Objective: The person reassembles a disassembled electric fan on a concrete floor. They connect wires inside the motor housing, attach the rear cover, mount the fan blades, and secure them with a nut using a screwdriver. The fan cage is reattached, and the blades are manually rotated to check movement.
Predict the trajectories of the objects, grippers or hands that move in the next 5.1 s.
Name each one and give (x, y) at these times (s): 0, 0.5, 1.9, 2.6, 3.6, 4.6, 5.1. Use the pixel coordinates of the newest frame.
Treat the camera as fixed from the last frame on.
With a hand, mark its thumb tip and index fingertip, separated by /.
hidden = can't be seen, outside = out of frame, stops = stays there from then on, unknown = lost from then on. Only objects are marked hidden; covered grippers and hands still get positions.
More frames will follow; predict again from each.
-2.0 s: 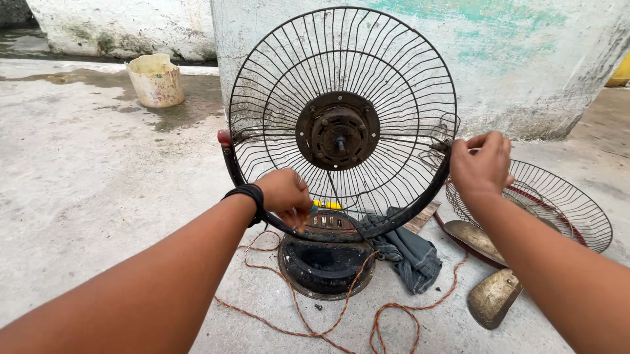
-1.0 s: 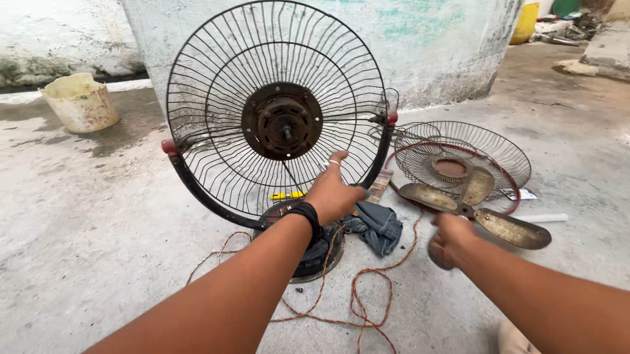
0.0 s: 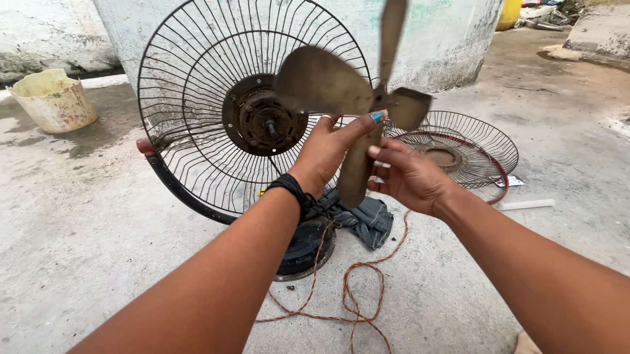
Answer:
four-blade metal fan propeller: (378, 98) (276, 150) (298, 140) (307, 137) (279, 127) (272, 134) (277, 134)
grey denim rag: (366, 218) (359, 215) (443, 134) (341, 161) (340, 173) (296, 129) (300, 123)
left hand: (369, 120)/(358, 120) (281, 157)/(296, 155) (290, 105)/(311, 128) (265, 88)/(312, 105) (230, 88)/(279, 101) (229, 92)/(266, 96) (234, 91)/(290, 94)
right hand: (373, 147)/(363, 143) (369, 226)/(378, 206) (474, 69)/(465, 75) (345, 108)/(350, 102) (326, 111)/(334, 105) (299, 114)/(307, 114) (306, 113)/(312, 108)

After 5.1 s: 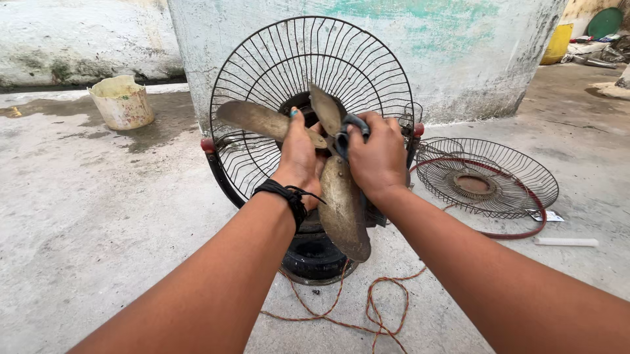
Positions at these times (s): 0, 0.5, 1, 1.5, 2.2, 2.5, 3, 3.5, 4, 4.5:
four-blade metal fan propeller: (331, 145) (327, 161) (336, 166) (344, 166) (377, 181) (352, 165) (319, 95) (296, 84) (307, 92) (326, 116)
grey denim rag: (349, 138) (359, 160) (352, 134) (356, 140) (429, 174) (373, 138) (416, 128) (314, 140) (314, 131) (354, 121)
left hand: (298, 107)/(342, 113) (341, 144)/(346, 134) (353, 152)/(360, 138) (350, 150)/(361, 141) (365, 160)/(391, 145) (344, 145)/(369, 130) (325, 85)/(334, 52) (276, 68)/(275, 35) (276, 67)/(290, 43) (324, 72)/(341, 85)
right hand: (354, 130)/(359, 126) (354, 113)/(360, 106) (358, 131)/(364, 119) (370, 127)/(377, 115) (431, 129)/(438, 119) (379, 142)/(382, 124) (335, 93)/(340, 71) (317, 133)/(319, 109) (312, 131)/(315, 113) (349, 96)/(356, 86)

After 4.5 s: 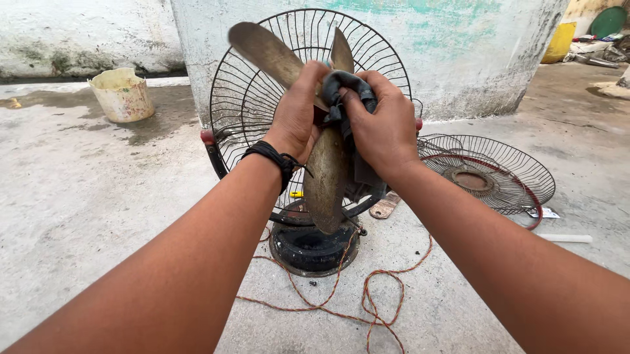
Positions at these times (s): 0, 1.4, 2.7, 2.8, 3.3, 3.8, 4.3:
four-blade metal fan propeller: (323, 110) (324, 154) (315, 144) (315, 143) (312, 141) stops
grey denim rag: (349, 113) (428, 259) stops
left hand: (320, 65)/(338, 79) (303, 145)/(326, 133) (293, 152)/(297, 137) (292, 150)/(298, 137) (289, 146)/(294, 142) (298, 139)/(295, 140) (300, 140)/(299, 137)
right hand: (345, 90)/(352, 79) (383, 151)/(379, 159) (322, 151)/(324, 144) (323, 150)/(325, 144) (319, 145)/(321, 142) stops

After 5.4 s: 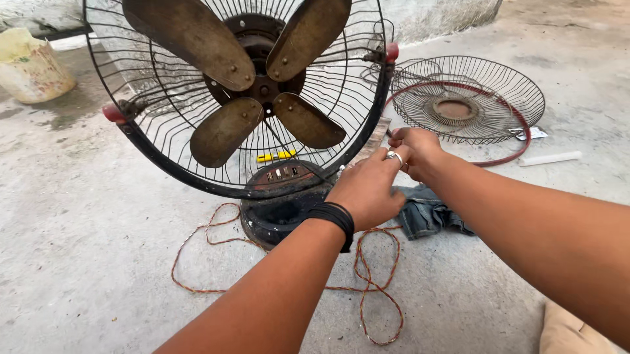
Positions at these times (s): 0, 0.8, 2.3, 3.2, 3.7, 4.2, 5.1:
grey denim rag: (431, 212) (431, 212) (465, 227) (484, 220) stops
yellow-handled knife: (282, 154) (282, 154) (282, 154) (282, 154) (282, 154) (282, 154) (345, 164)
flat brown rectangular strip: (374, 140) hidden (460, 221) stops
small dark screw: hidden hidden hidden (416, 204) (381, 180) (365, 169) (341, 83)
left hand: (398, 193)/(407, 160) (385, 172)/(381, 151) (379, 158)/(367, 164) (398, 155)/(388, 156) (378, 172)/(373, 176) (355, 167)/(358, 170) (328, 83)/(349, 85)
right hand: (394, 134)/(393, 133) (369, 149)/(374, 143) (421, 215)/(404, 196) (436, 187)/(431, 182) (388, 176)/(386, 184) (374, 164)/(369, 177) (371, 144)/(368, 149)

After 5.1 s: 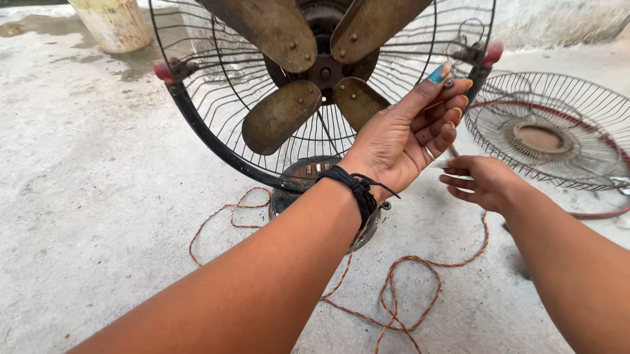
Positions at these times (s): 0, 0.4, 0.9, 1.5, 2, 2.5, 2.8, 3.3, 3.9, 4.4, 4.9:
yellow-handled knife: (437, 181) (480, 205) (369, 309) outside stops
small dark screw: (448, 83) (453, 22) outside (410, 26) (400, 1) (395, 1) outside (400, 3) (384, 54) (346, 220) hidden
left hand: (432, 80)/(456, 87) (435, 26)/(444, 31) (425, 7)/(444, 5) (386, 28)/(398, 22) outside/(390, 10) outside/(390, 16) outside/(394, 13) outside/(388, 17) (384, 36)/(382, 64) (296, 193)/(295, 201) (277, 165)/(274, 167)
right hand: (452, 159)/(446, 163) (511, 130)/(504, 138) (386, 170)/(389, 178) (413, 61)/(404, 67) outside (412, 4)/outside outside (412, 8)/(410, 10) (392, 59)/(392, 64) (348, 215)/(355, 217) (340, 239)/(345, 240)

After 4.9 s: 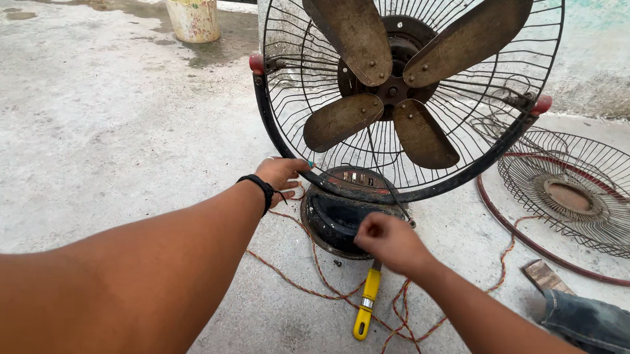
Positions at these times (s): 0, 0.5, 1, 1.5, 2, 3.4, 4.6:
four-blade metal fan propeller: (392, 91) (392, 91) (392, 91) (392, 91) (392, 91) (398, 80) (381, 81)
small dark screw: (338, 263) (338, 263) (351, 245) (364, 228) (378, 209) hidden hidden
left hand: (310, 163)/(304, 166) (334, 247)/(330, 245) (329, 255)/(335, 252) (330, 253)/(332, 248) (377, 209)/(372, 206) (396, 21)/(388, 55) (363, 71)/(362, 75)
right hand: (358, 239)/(362, 242) (383, 246)/(386, 246) (385, 240)/(382, 243) (373, 244)/(372, 245) (394, 213)/(392, 215) (443, 8)/(439, 5) (407, 70)/(418, 59)

